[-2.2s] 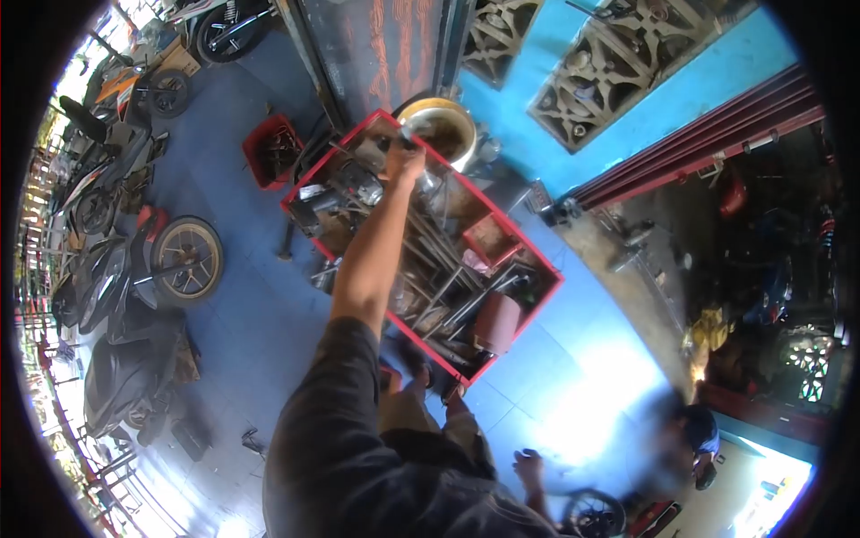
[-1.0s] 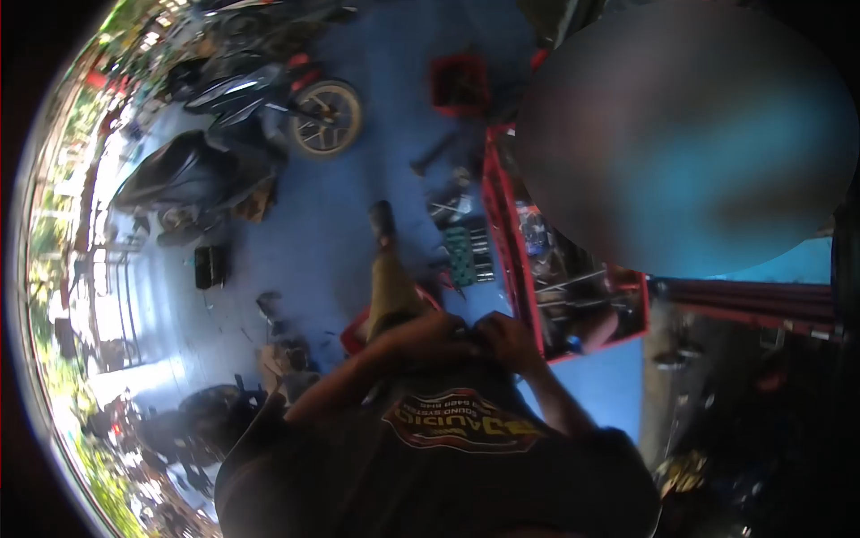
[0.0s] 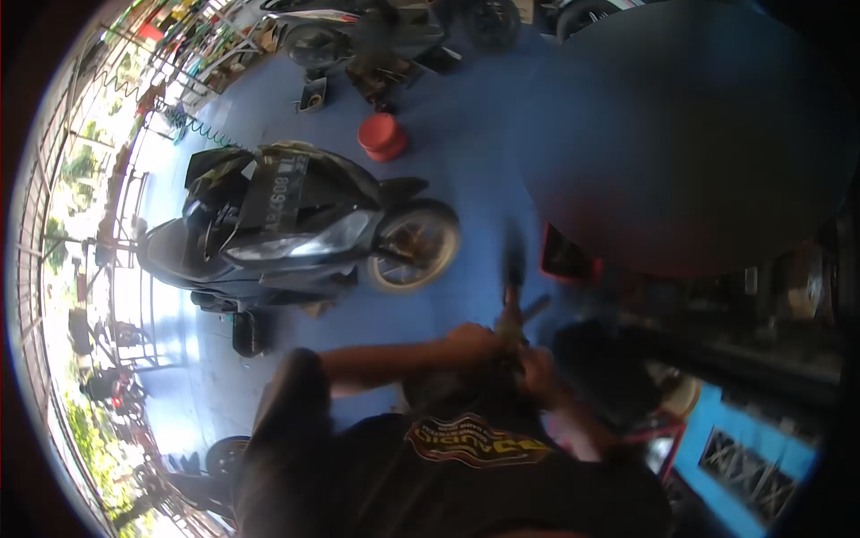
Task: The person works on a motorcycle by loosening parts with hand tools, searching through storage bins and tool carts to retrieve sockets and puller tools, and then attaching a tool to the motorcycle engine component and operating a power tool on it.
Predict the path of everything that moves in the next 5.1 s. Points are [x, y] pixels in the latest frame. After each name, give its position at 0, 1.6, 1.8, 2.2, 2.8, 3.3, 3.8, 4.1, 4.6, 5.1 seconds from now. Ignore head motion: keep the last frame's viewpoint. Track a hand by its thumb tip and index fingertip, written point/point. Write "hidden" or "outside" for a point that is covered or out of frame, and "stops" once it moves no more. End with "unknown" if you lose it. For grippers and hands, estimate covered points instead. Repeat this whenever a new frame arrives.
dark metal flywheel puller: [517, 336] [314, 49] [365, 78] [459, 233] [454, 257] [443, 223] [377, 37] [327, 2] [254, 39] [256, 17]
left hand: [498, 362]/[499, 342] [290, 68]/[299, 63] [352, 112]/[356, 104] [557, 367]/[563, 360] [656, 438]/[674, 438] [646, 408]/[637, 409] [363, 39]/[368, 46] outside [250, 38]/[256, 38] [253, 15]/[258, 18]
right hand: [513, 359]/[506, 375] [319, 44]/[328, 47] [356, 83]/[371, 76] [452, 226]/[457, 213] [453, 252]/[444, 235] [440, 219]/[442, 204] [377, 34]/[391, 27] [335, 0]/[333, 6] [262, 33]/[262, 34] [259, 14]/[259, 19]

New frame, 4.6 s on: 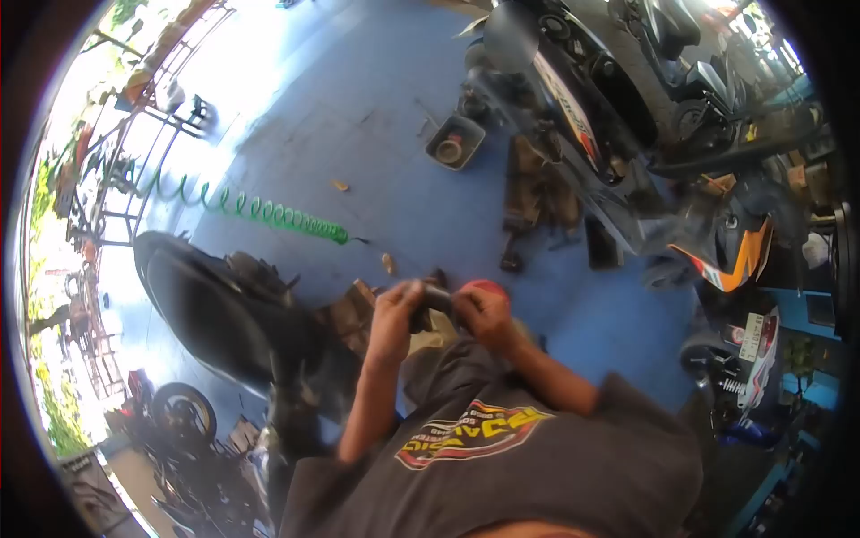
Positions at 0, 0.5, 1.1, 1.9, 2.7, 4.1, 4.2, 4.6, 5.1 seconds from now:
dark metal flywheel puller: [437, 299] [482, 93] [532, 185] [543, 180] [545, 145] [548, 147] [543, 146] [550, 145] [551, 147]
left hand: [430, 290]/[442, 287] [480, 80]/[483, 92] [509, 169]/[516, 170] [544, 176]/[544, 180] [549, 141]/[550, 144] stops
right hand: [464, 300]/[461, 308] [495, 100]/[484, 109] [529, 183]/[520, 184] [543, 181]/[544, 181] [549, 142]/[548, 144] stops

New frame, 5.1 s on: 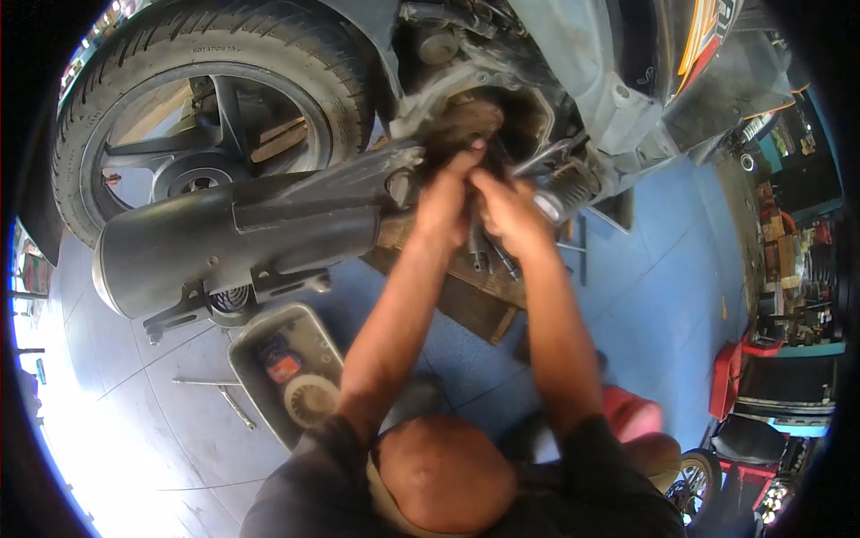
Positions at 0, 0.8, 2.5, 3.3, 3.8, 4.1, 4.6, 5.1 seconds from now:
left hand: [470, 147]/[480, 151] [451, 130]/[479, 151] [457, 151]/[491, 182] [446, 145]/[473, 146] [450, 136]/[496, 147] [434, 137]/[472, 143] [450, 135]/[481, 135] [437, 131]/[487, 146]
right hand: [477, 174]/[478, 180] [473, 159]/[474, 163] [472, 160]/[459, 176] [466, 161]/[454, 172] [481, 165]/[463, 159] [470, 166]/[455, 157] [458, 180]/[457, 156] [461, 162]/[447, 159]

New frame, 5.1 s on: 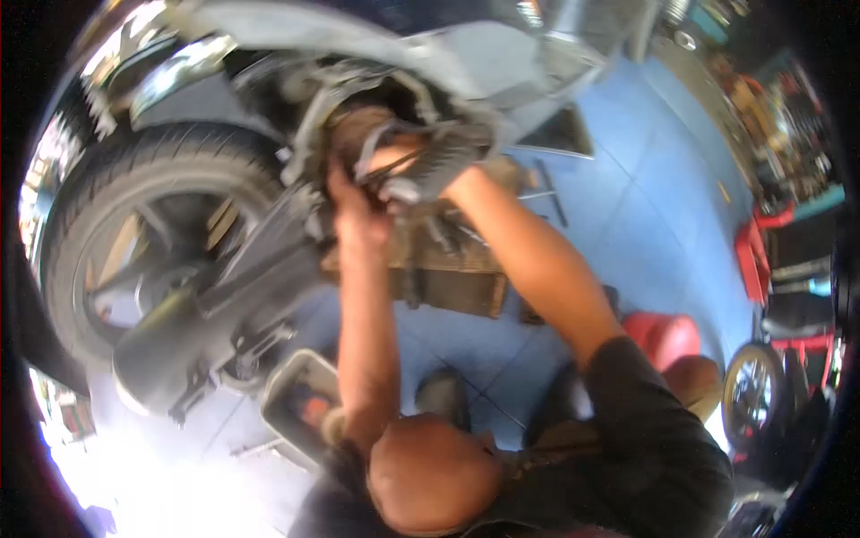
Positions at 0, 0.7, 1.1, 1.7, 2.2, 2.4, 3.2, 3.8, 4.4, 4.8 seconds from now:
dark metal flywheel puller: hidden [384, 179] [389, 181] [392, 196] [411, 193] [400, 182] [400, 182] [397, 171] [396, 163] [400, 163]
cordless impact wrench: [568, 302] [568, 302] [568, 302] [568, 302] [543, 299] [543, 302] [482, 250] [477, 236] [483, 235] [487, 233]
left hand: [331, 157]/[381, 148] [331, 157]/[374, 148] [327, 156]/[378, 146] [377, 180]/[398, 174] [402, 186]/[407, 181] [378, 196]/[417, 194] [406, 215]/[412, 208] [374, 142]/[387, 137] [382, 139]/[392, 139] [383, 139]/[393, 141]
right hand: [369, 172]/[358, 174] [357, 170]/[373, 181] [353, 163]/[370, 176] [401, 186]/[414, 183] [553, 304]/[554, 279] [553, 320]/[559, 286] [453, 268]/[471, 236] [425, 263]/[429, 249] stops

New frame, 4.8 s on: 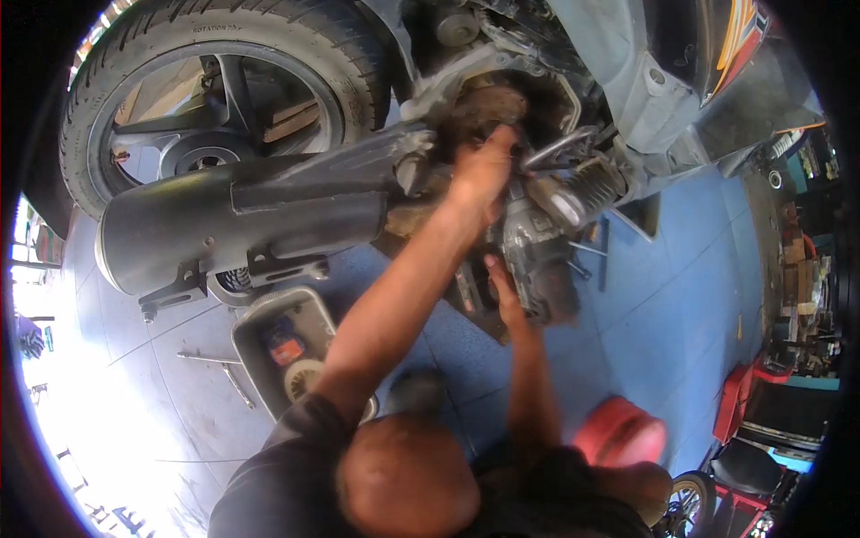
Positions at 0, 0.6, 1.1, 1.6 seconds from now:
right hand: [487, 261]/[493, 249] [484, 263]/[492, 252] [485, 262]/[493, 250] [489, 279]/[500, 263]

